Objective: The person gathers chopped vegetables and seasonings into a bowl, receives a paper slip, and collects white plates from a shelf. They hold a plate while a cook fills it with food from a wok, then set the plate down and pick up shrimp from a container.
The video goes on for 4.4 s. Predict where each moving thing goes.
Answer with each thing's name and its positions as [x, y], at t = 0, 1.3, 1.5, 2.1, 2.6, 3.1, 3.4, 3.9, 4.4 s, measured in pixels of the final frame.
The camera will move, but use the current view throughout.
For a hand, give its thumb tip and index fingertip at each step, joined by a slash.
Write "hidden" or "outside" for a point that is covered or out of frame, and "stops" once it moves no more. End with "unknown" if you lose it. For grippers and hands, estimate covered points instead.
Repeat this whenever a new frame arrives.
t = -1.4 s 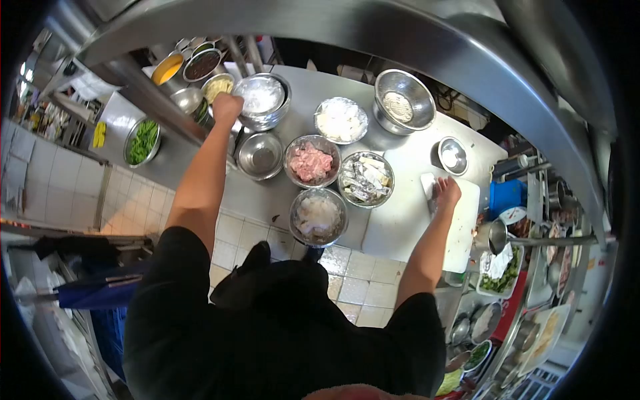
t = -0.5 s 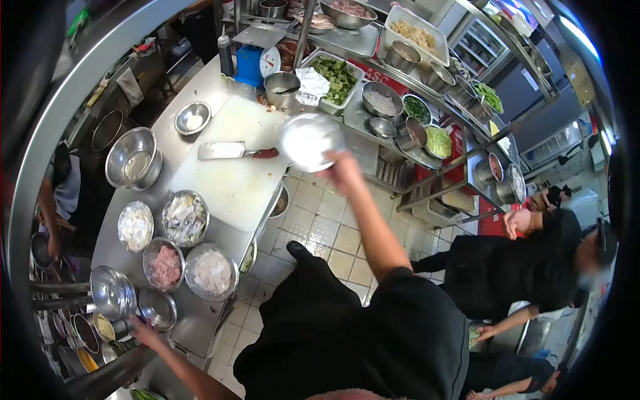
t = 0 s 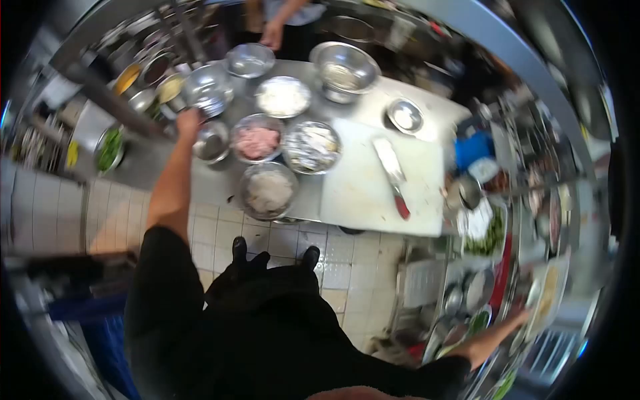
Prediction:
steel mixing bowl: [207, 88] [114, 127] [129, 166] [148, 160] [148, 160] [148, 160] [148, 160] [141, 151] [141, 159]
steel bowl of bok choy: hidden [112, 119] [112, 119] [137, 116] [127, 108] stops
small steel pot of chopped red chili: hidden hidden [137, 113] [137, 113] [137, 113] [157, 120] [160, 120] stops
left hand: [195, 110]/[198, 112] [94, 142]/[94, 145] [111, 175]/[109, 178] [107, 161]/[119, 168] [97, 158]/[106, 167] [115, 151]/[121, 146] [119, 148]/[121, 146] [122, 153]/[121, 156] [121, 160]/[124, 159]
right hand: [534, 305]/[531, 299] [123, 157]/[127, 154] [115, 144]/[117, 141] [147, 126]/[157, 125] [139, 111]/[142, 111] [144, 127]/[155, 124] [135, 138]/[156, 134] [134, 129]/[151, 134] [127, 133]/[133, 139]

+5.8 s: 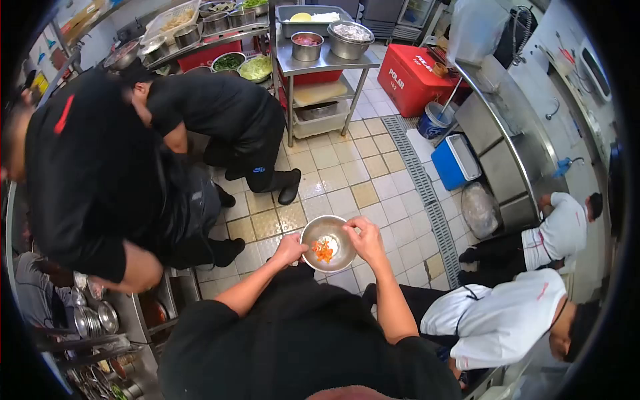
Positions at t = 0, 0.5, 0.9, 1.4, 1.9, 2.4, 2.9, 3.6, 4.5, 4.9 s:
steel mixing bowl: [328, 243] [347, 134] [352, 94] [336, 77] [297, 69] [261, 80] [253, 77] [227, 92] [214, 109] [211, 96]
left hand: [306, 249]/[303, 249] [335, 136]/[334, 130] [350, 90]/[342, 88] [337, 73]/[330, 75] [309, 64]/[299, 68] [266, 76]/[257, 83] [252, 73]/[245, 80] [224, 90]/[218, 95] [209, 109]/[206, 114] [206, 94]/[200, 102]
right hand: [346, 227]/[352, 232] [395, 147]/[394, 151] [380, 71]/[381, 77] [343, 42]/[340, 40] [277, 3]/[272, 4] [226, 10]/[231, 11] [229, 12]/[236, 14] [225, 59]/[226, 59] [231, 64]/[232, 61] [204, 78]/[202, 79]

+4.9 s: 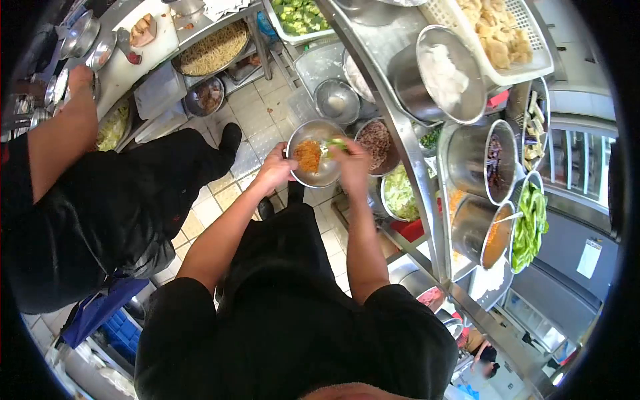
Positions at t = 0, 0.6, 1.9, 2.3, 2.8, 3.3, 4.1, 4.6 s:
steel mixing bowl: [317, 153] [303, 145] [181, 11] outside outside outside outside outside
left hand: [296, 165]/[291, 147] [275, 164]/[274, 142] [161, 37]/[159, 27] [164, 11]/[163, 3] outside outside outside outside
right hand: [332, 148]/[334, 141] [311, 153]/[306, 144] unknown

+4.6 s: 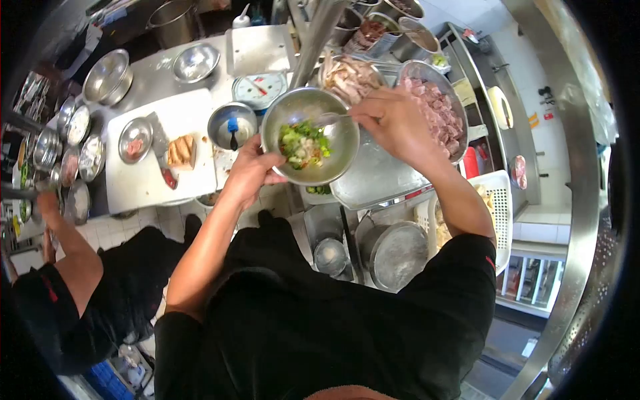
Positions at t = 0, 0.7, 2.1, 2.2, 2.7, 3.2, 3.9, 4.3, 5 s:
steel mixing bowl: [310, 136] [257, 163] [150, 393] [143, 390] [118, 393] [89, 370] [49, 299] [36, 264] [35, 219]
left hand: [280, 158]/[278, 141] [229, 195]/[224, 165] outside/[154, 396] [156, 399]/[149, 395] [129, 399]/[127, 395] [97, 378]/[96, 373] [53, 309]/[54, 305] [38, 274]/[39, 270] [27, 225]/[35, 225]
right hand: [364, 113]/[358, 109] [444, 36]/[446, 33] [173, 384]/[170, 379] [165, 375]/[162, 372] [142, 363]/[134, 359] [108, 356]/[108, 355] [86, 324]/[88, 322] [65, 296]/[67, 293] [43, 198]/[48, 193]

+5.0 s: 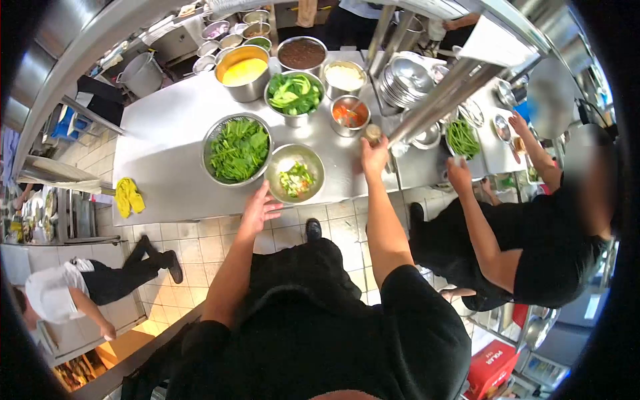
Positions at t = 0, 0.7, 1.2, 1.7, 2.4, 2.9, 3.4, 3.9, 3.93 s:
steel mixing bowl: [295, 173] [295, 173] [304, 167] [309, 165] [303, 162] [300, 158] [296, 163] stops
clear shaker of tan seasoning: [372, 136] [342, 168] [321, 164] [308, 161] [300, 156] [296, 155] [296, 152] [300, 161] [300, 162]
left hand: [264, 180]/[268, 187] [245, 181]/[248, 186] [284, 182]/[287, 176] [289, 179]/[290, 172] [285, 176]/[287, 168] [280, 170]/[282, 162] [280, 177]/[281, 170] stops
right hand: [363, 138]/[382, 134] [340, 176]/[344, 165] [325, 168]/[342, 147] [308, 167]/[325, 139] [296, 162]/[308, 134] [293, 155]/[306, 130] [292, 157]/[307, 135] [298, 164]/[313, 144] [298, 163]/[314, 144]

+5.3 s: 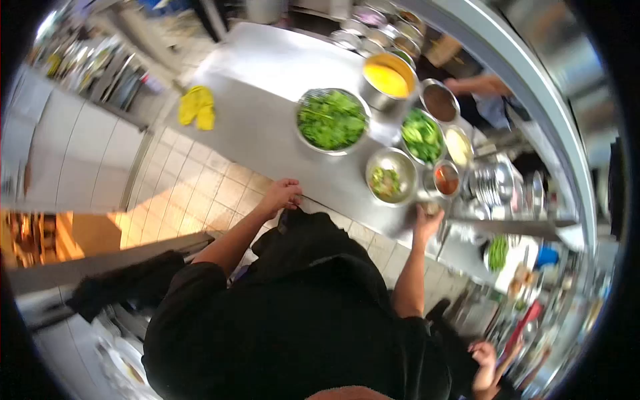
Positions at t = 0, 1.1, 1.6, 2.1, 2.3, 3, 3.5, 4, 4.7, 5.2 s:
clear shaker of tan seasoning: [429, 208] [414, 199] stops
white paper slip: hidden [92, 53] [92, 53] [105, 71] [103, 71] [122, 102] [143, 109] [192, 42] [446, 73] hidden
left hand: [300, 188]/[298, 185] [190, 141]/[187, 138] [94, 108]/[95, 104] [93, 113]/[92, 108] [93, 114]/[92, 107] [125, 107]/[132, 102] [146, 118]/[155, 109] [167, 146]/[174, 142] [149, 191]/[148, 196] [149, 177]/[150, 177]
right hand: [421, 208]/[437, 206] [177, 127]/[165, 137] [160, 136]/[164, 136] [100, 84]/[114, 63] [106, 75]/[111, 73] [123, 107]/[134, 107] [151, 114]/[159, 106] [326, 65]/[339, 53] [527, 112]/[522, 104] [478, 164]/[483, 153]

